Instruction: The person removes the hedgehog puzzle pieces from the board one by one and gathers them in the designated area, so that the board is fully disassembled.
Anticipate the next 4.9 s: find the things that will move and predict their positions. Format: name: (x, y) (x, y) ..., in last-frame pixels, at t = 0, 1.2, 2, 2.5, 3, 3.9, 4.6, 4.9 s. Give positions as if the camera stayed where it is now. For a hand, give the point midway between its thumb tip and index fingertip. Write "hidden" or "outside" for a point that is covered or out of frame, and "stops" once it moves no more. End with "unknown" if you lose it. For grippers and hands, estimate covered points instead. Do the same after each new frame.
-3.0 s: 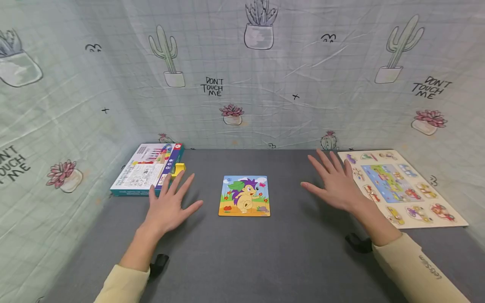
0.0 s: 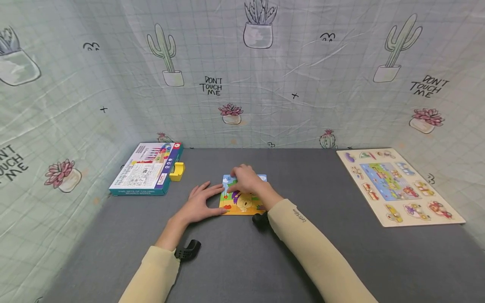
blue sky and green leaf corner puzzle piece: (230, 180) (230, 180) (232, 177) (252, 171) (268, 172) (275, 174) stops
right hand: (227, 184) (226, 182) (229, 172) (247, 168) (263, 168) (272, 170) (272, 175) (272, 175)

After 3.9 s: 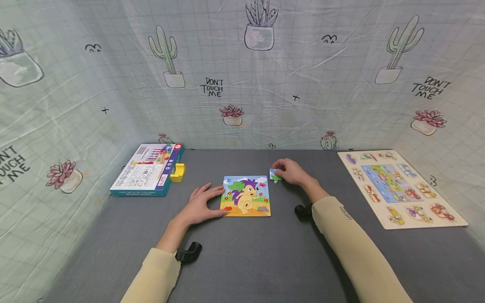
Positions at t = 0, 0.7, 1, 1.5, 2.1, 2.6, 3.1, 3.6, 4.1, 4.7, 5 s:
right hand: (272, 171) (273, 177) (273, 176) (269, 172) (246, 176) (242, 182) (243, 184) (243, 183) (242, 182) stops

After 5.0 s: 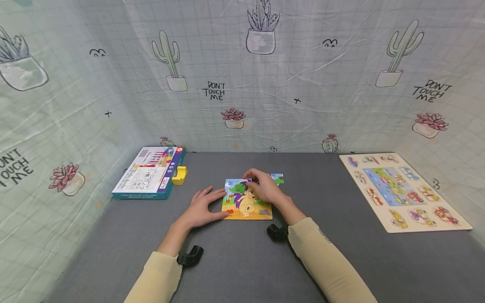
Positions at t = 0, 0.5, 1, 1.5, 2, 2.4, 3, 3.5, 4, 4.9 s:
green leaf and purple spikes edge puzzle piece: (247, 183) (251, 180) (267, 180) (281, 177) (289, 176) (293, 176) stops
right hand: (243, 181) (250, 179) (266, 177) (280, 173) (289, 174) (292, 173) (292, 174) (292, 178) (292, 175) (262, 181)

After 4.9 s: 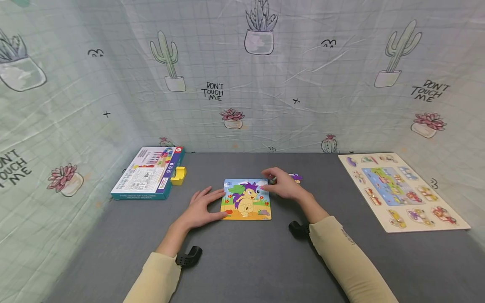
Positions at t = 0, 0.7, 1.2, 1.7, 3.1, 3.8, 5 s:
pink butterfly and sky corner puzzle piece: (261, 185) (261, 186) (261, 185) (261, 185) (270, 179) (295, 175) (310, 178)
right hand: (261, 181) (256, 188) (256, 188) (256, 186) (270, 175) (293, 171) (310, 174)

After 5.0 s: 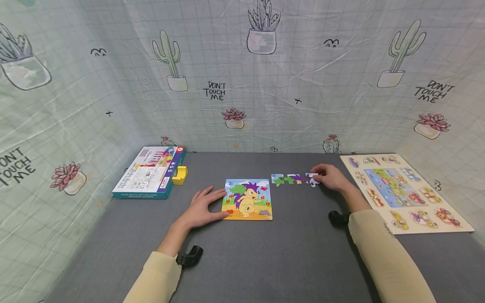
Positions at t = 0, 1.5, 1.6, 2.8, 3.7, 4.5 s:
right hand: (312, 175) (305, 176) (301, 174) (241, 185) (233, 198) (233, 197)

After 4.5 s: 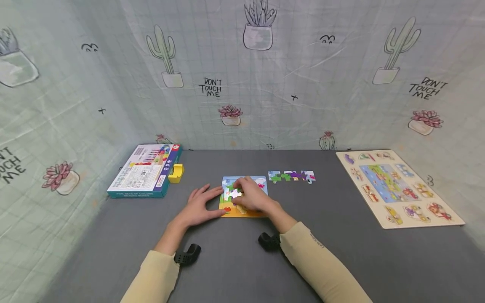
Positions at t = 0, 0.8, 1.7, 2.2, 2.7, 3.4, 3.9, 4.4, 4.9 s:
red flowers and purple spikes edge puzzle piece: (232, 194) (231, 193) (238, 188) (253, 183) (270, 184) (275, 188) stops
right hand: (231, 195) (230, 191) (240, 182) (252, 179) (267, 182) (276, 184) (277, 185) (276, 190) (277, 191)

